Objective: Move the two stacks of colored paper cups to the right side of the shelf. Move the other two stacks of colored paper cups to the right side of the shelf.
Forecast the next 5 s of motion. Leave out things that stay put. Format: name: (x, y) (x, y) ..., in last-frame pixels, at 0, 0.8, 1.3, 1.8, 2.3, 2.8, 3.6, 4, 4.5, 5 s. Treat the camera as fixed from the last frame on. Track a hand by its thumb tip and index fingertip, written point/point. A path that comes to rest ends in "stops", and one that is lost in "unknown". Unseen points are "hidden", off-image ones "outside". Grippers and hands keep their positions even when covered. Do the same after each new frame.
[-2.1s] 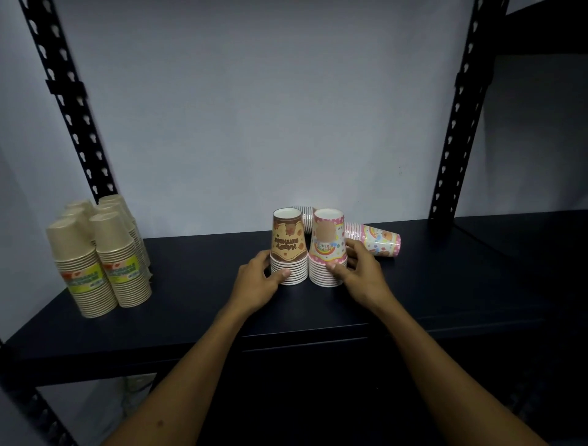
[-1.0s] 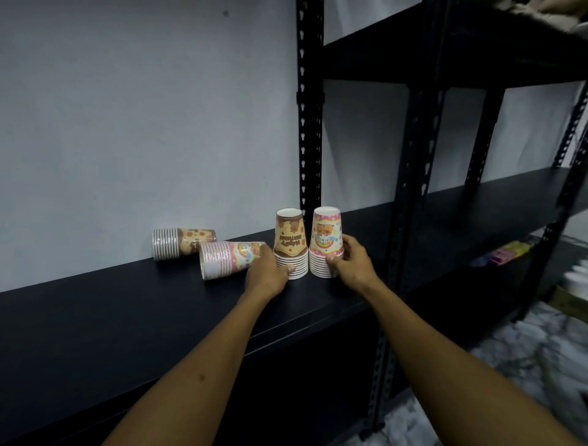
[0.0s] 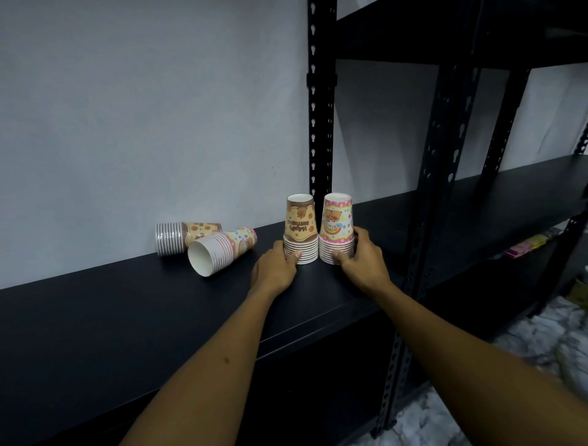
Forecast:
brown birthday cup stack: (300, 229) (300, 227) (296, 227) (285, 222) stops
pink patterned cup stack: (337, 229) (335, 227) (329, 226) (329, 226) (321, 222) stops
brown birthday cup stack: (187, 236) (187, 236) (187, 236) (187, 236) (187, 236) (186, 232) (141, 242) (146, 253) (144, 253) (137, 253)
pink patterned cup stack: (222, 251) (222, 251) (222, 251) (222, 251) (222, 251) (194, 243) (152, 238) (153, 245) (150, 248) (148, 248)
left hand: (298, 249)/(286, 245) (297, 248)/(283, 250) (291, 248)/(277, 253) (284, 253)/(275, 253) (201, 246)/(209, 243) (166, 245)/(163, 222) (156, 268)/(126, 269) (159, 277)/(121, 277) (160, 280)/(124, 265) (154, 277)/(123, 261)
right hand: (334, 252)/(350, 228) (340, 252)/(351, 228) (332, 249)/(341, 228) (335, 247)/(345, 244) (286, 262)/(289, 258) (223, 228)/(240, 247) (178, 251)/(188, 220) (189, 270)/(206, 224) (183, 272)/(199, 238) (184, 270)/(196, 240)

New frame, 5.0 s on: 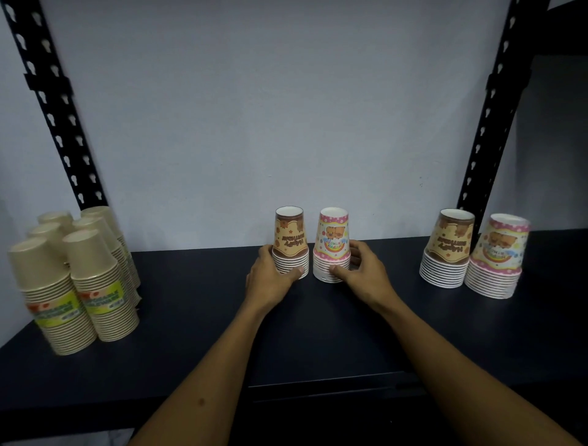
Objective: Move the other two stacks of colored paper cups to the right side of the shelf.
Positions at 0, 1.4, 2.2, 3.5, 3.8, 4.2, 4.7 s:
brown birthday cup stack: (289, 243) (294, 245) (407, 271) (453, 269) stops
pink patterned cup stack: (332, 245) (332, 245) (460, 279) (506, 278) (506, 277) (504, 275) (489, 289)
left hand: (304, 269)/(278, 248) (292, 269)/(283, 251) (404, 303)/(390, 276) (454, 304)/(433, 275) (452, 304)/(433, 276) (454, 309)/(432, 274) (411, 313)/(397, 285)
right hand: (331, 268)/(342, 241) (331, 270)/(343, 243) (464, 318)/(476, 281) (505, 313)/(529, 282) (507, 314)/(528, 282) (498, 315)/(520, 285) (479, 329)/(493, 301)

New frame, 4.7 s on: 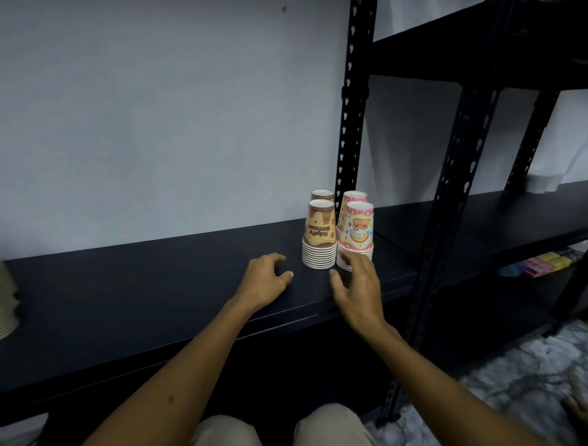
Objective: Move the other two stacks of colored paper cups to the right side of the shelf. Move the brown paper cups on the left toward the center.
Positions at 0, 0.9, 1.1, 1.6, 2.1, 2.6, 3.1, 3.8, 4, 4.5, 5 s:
plain brown cup stack with label: outside outside outside outside (9, 278) (123, 237) (120, 233) (118, 233) stops
plain brown cup stack with label: (6, 313) (6, 313) (6, 313) outside (70, 266) (158, 234) (156, 229) (153, 229) (151, 230) stops
left hand: (291, 271)/(283, 253) outside outside outside (35, 310)/(16, 293) (134, 266)/(122, 250) (133, 260)/(120, 245) (137, 268)/(122, 250) stops
right hand: (332, 272)/(341, 251) (36, 326)/(51, 299) outside/(24, 287) outside (62, 302)/(73, 272) (155, 263)/(163, 241) (153, 256)/(161, 236) (156, 259)/(161, 239) stops

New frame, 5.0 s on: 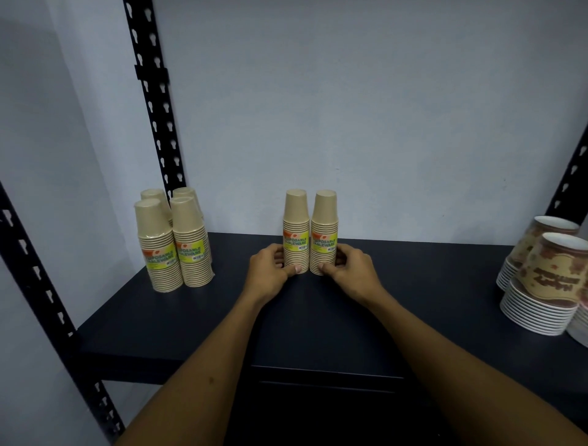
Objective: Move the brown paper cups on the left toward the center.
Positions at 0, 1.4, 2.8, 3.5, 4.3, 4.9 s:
plain brown cup stack with label: (296, 232) (295, 198) stops
plain brown cup stack with label: (323, 233) (325, 196) stops
plain brown cup stack with label: (158, 246) (156, 246) (287, 249) (291, 248) stops
plain brown cup stack with label: (192, 242) (190, 241) (321, 250) (326, 249) stops
left hand: (301, 268)/(288, 246) (167, 277)/(133, 257) (295, 278)/(279, 260) (294, 285)/(286, 261) (298, 283)/(286, 263) (298, 283)/(284, 267)
right hand: (319, 265)/(325, 244) (182, 274)/(199, 246) (314, 285)/(322, 260) (319, 283)/(330, 258) stops

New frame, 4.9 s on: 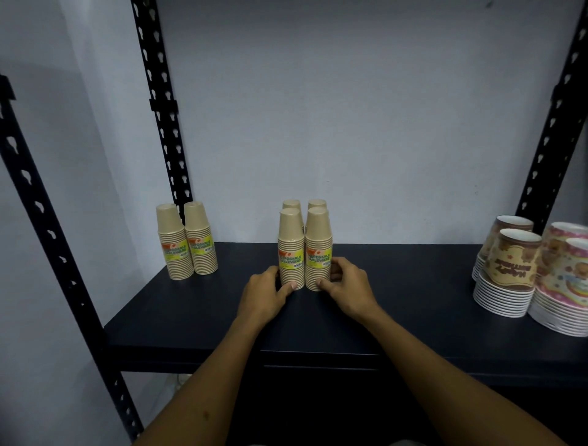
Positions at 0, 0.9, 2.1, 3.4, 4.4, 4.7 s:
plain brown cup stack with label: (291, 249) (290, 214) stops
plain brown cup stack with label: (318, 249) (318, 213) stops
plain brown cup stack with label: (175, 242) (175, 242) (171, 241) (224, 281) (288, 266) (288, 265)
plain brown cup stack with label: (200, 238) (200, 238) (200, 238) (259, 277) (319, 265) (318, 264)
left hand: (295, 282)/(282, 270) (290, 287)/(276, 266) (189, 260)/(161, 248) (238, 314)/(222, 292) (301, 297)/(282, 276) (301, 299)/(282, 276)
right hand: (317, 280)/(323, 259) (321, 282)/(329, 263) (206, 263)/(224, 241) (252, 312)/(259, 278) (311, 297)/(321, 274) (313, 299)/(323, 274)

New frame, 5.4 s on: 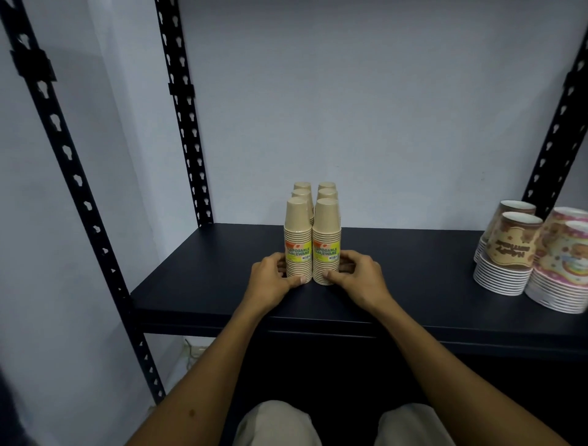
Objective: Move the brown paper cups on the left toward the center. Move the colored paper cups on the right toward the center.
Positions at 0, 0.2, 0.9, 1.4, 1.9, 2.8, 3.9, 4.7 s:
brown birthday cup stack: (509, 253) (509, 253) (509, 253) (509, 253) (509, 253) (509, 253) (408, 236) (368, 222)
pink patterned cup stack: (563, 267) (563, 267) (563, 267) (563, 267) (563, 267) (563, 267) (449, 243) (400, 226)
left hand: (307, 280)/(292, 255) (306, 279)/(293, 255) (306, 278)/(293, 256) (307, 282)/(290, 254) (291, 288)/(286, 295) (467, 291)/(453, 274) (419, 260)/(394, 240) (376, 243)/(355, 235)
right hand: (324, 273)/(331, 253) (324, 273)/(331, 253) (327, 273)/(332, 251) (325, 271)/(333, 249) (341, 276)/(351, 263) (544, 309)/(544, 302) (455, 264)/(465, 243) (405, 245)/(412, 228)

